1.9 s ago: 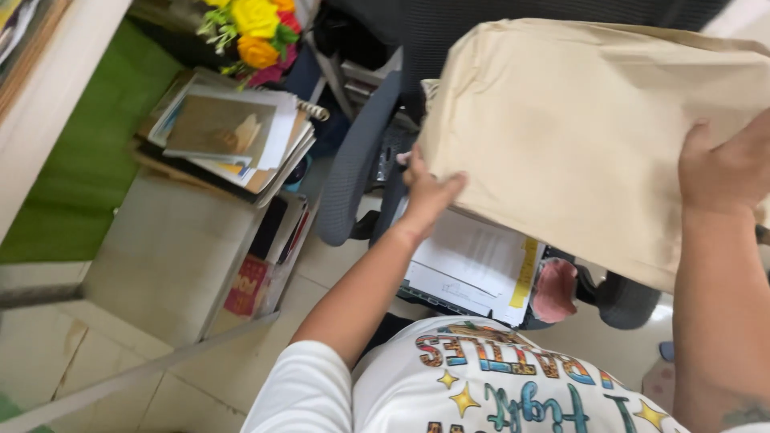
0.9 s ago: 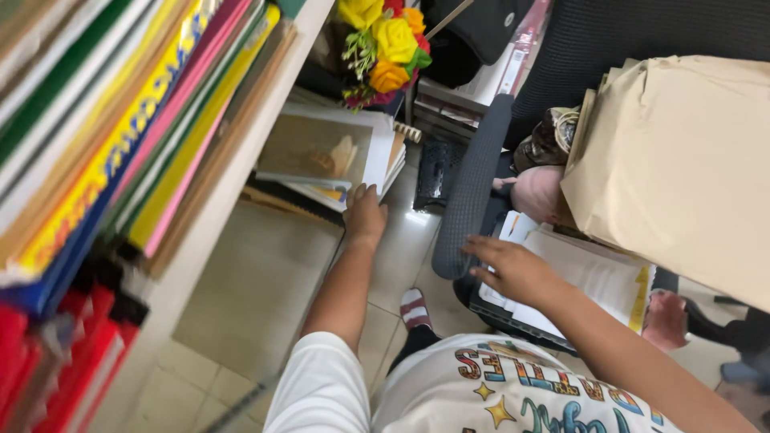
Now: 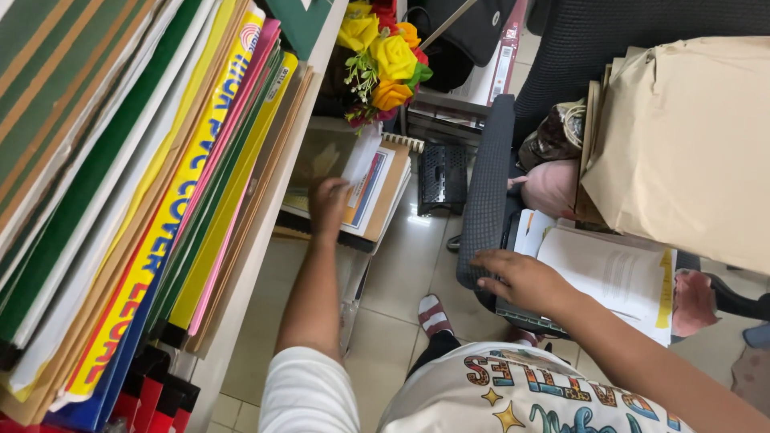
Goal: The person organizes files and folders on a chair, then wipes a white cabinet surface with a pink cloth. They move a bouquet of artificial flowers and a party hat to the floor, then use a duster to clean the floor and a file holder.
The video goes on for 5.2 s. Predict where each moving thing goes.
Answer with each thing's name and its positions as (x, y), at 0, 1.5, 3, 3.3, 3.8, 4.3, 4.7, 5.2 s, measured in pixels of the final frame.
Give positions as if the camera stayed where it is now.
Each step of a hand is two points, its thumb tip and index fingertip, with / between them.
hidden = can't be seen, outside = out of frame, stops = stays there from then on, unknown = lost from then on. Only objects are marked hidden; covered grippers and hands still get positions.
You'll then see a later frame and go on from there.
stack of papers with brown 2nd Quarter folder: (327, 166) (325, 169) (326, 203) (372, 208) (650, 192) outside (721, 117) (715, 118)
left hand: (346, 189)/(347, 187) (337, 186)/(322, 204) (327, 246)/(332, 239) (364, 264)/(366, 252) (471, 204)/(489, 163) (688, 161)/(661, 122) (668, 148)/(627, 105) (652, 186)/(655, 130)
right hand: (482, 283)/(475, 262) (477, 281)/(468, 259) (450, 265)/(453, 237) (519, 222)/(452, 214) outside outside outside outside

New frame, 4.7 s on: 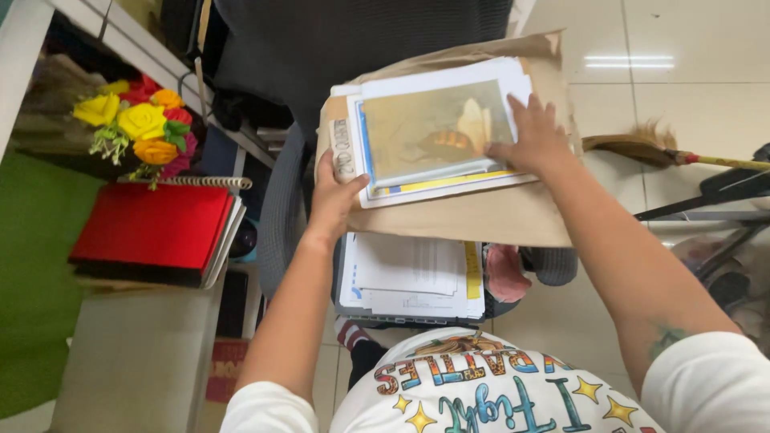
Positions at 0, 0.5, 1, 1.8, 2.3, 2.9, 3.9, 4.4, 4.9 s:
stack of papers with brown 2nd Quarter folder: (431, 132) (434, 132) (457, 136) stops
red and gray folders with black spines: (154, 231) (154, 231) (154, 231) (165, 239) (166, 237) (157, 239) (154, 247) (153, 301) (180, 273)
left hand: (367, 177)/(334, 147) (389, 206)/(368, 160) (296, 224)/(266, 208) (207, 258)/(220, 259) (197, 247)/(209, 255) (194, 272)/(182, 297) (172, 277)/(181, 270) (207, 335)/(225, 319) (84, 362)/(147, 314)
right hand: (490, 146)/(517, 90) (479, 161)/(489, 118) (359, 250)/(351, 200) (274, 301)/(273, 285) (288, 293)/(289, 278) (288, 296)/(289, 282) (262, 300)/(270, 284) (219, 289)/(233, 263) (278, 257)/(280, 213)

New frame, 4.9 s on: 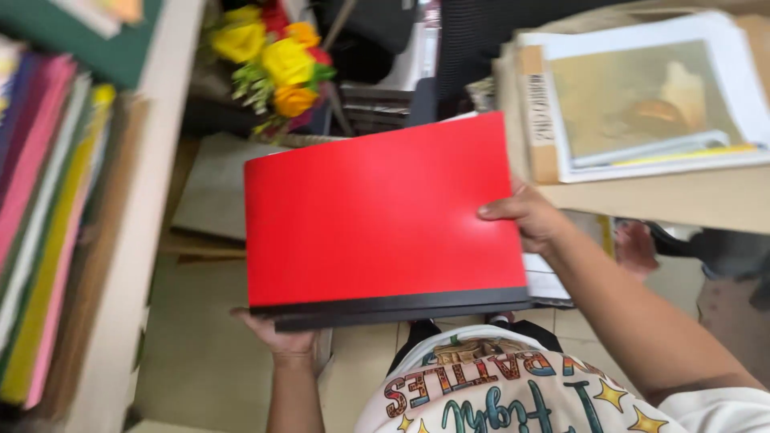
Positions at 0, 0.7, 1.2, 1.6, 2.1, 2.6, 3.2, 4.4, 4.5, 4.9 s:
red and gray folders with black spines: (383, 223) (628, 153) (649, 106) (643, 81) (579, 121) (611, 117) (638, 115) stops
white bound documents with black spines: (217, 186) (217, 186) (217, 186) (217, 186) (217, 186) (217, 186) (217, 186) (254, 196) (251, 198) (197, 243)
left hand: (231, 313)/(281, 269) (522, 185)/(509, 136) (572, 127)/(571, 90) (582, 113)/(580, 89) (552, 136)/(530, 104) (564, 161)/(519, 119) (350, 246)/(337, 244) (291, 242)/(297, 239) (293, 244)/(301, 242) (338, 286)/(351, 272)
right hand: (483, 214)/(472, 168) outside outside outside (733, 122)/outside (635, 177)/(654, 126) (459, 222)/(443, 190) (412, 244)/(408, 217) (399, 242)/(394, 217) (346, 246)/(348, 235)

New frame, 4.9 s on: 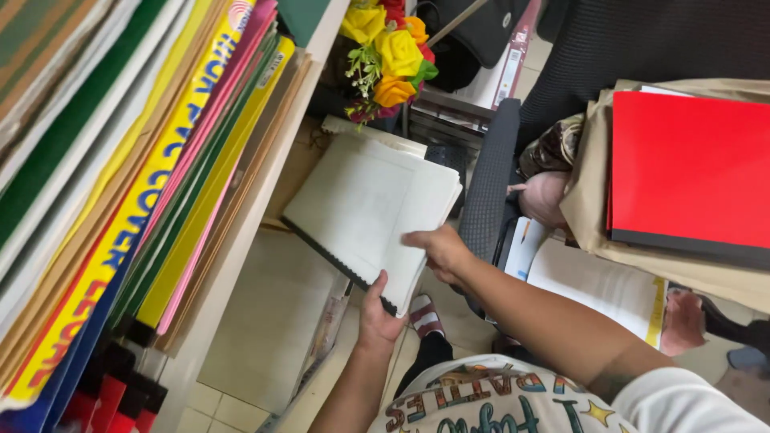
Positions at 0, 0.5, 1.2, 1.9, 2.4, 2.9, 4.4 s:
white bound documents with black spines: (371, 216) (419, 217) outside outside (711, 154) (735, 156) (710, 164)
left hand: (381, 273)/(394, 263) (272, 255)/(310, 219) (626, 163)/(630, 119) (700, 137)/(671, 103) (644, 135)/(631, 123) (727, 204)/(710, 142) (400, 196)/(384, 192)
right hand: (404, 237)/(404, 226) (515, 248)/(496, 211) outside outside outside (769, 197)/outside (432, 224)/(429, 203)

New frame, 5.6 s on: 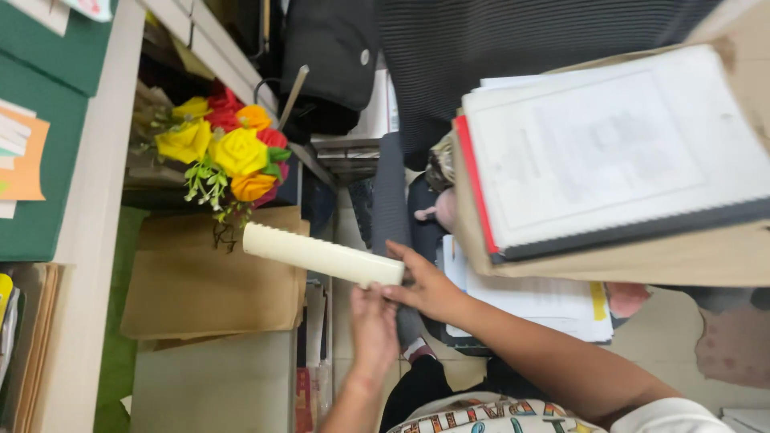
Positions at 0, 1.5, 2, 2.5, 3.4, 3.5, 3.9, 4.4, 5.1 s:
cream plastic binding comb: (322, 255) (544, 44) stops
brown string-tie envelopes: (214, 279) (214, 279) (214, 279) (236, 280) (256, 323) (260, 329) (251, 345) (373, 285) (524, 157)
left hand: (373, 283)/(373, 268) (586, 260)/(585, 218) (336, 297)/(336, 298) (281, 323)/(296, 325) (295, 381)/(311, 372) (300, 378)/(317, 369) (224, 387)/(243, 354) (242, 369)/(273, 328) (438, 206)/(431, 201)
right hand: (387, 289)/(388, 243) (539, 121)/(547, 79) (414, 271)/(402, 253) (331, 309)/(334, 301) (308, 273)/(301, 280) (311, 286)/(313, 280) (278, 331)/(274, 301) (499, 269)/(486, 240) (714, 80)/(719, 42)

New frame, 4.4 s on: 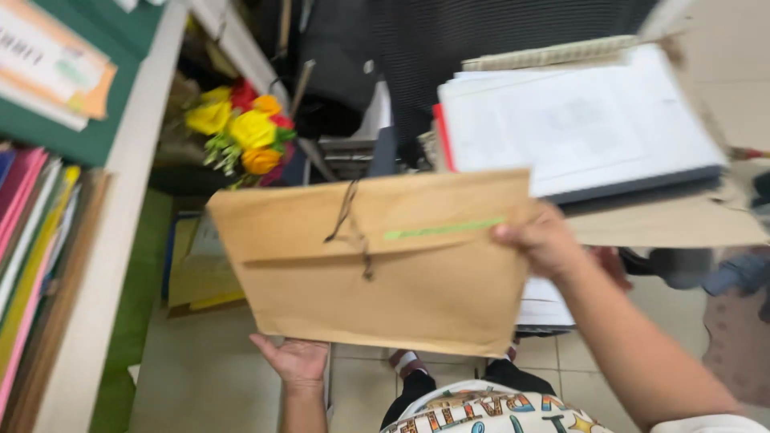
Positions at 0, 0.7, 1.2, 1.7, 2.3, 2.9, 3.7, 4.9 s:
brown string-tie envelopes: (379, 262) (526, 147) (515, 146) (522, 152) (531, 137) (570, 126) (570, 126) hidden
clear plastic packet with label: (207, 237) (207, 237) (207, 237) (207, 237) (207, 237) (207, 237) (207, 237) (251, 218)
left hand: (252, 333)/(282, 301) (443, 177)/(436, 176) (554, 222)/(526, 150) (562, 229)/(612, 183) (589, 210)/(627, 153) (657, 235)/(647, 209) (314, 274)/(299, 268) (277, 250)/(275, 249)
right hand: (499, 231)/(487, 208) (695, 57)/(700, 28) (576, 106)/(589, 43) (586, 129)/(590, 90) (582, 131)/(574, 99) (520, 165)/(491, 162) (338, 266)/(332, 259) (312, 261)/(314, 256)

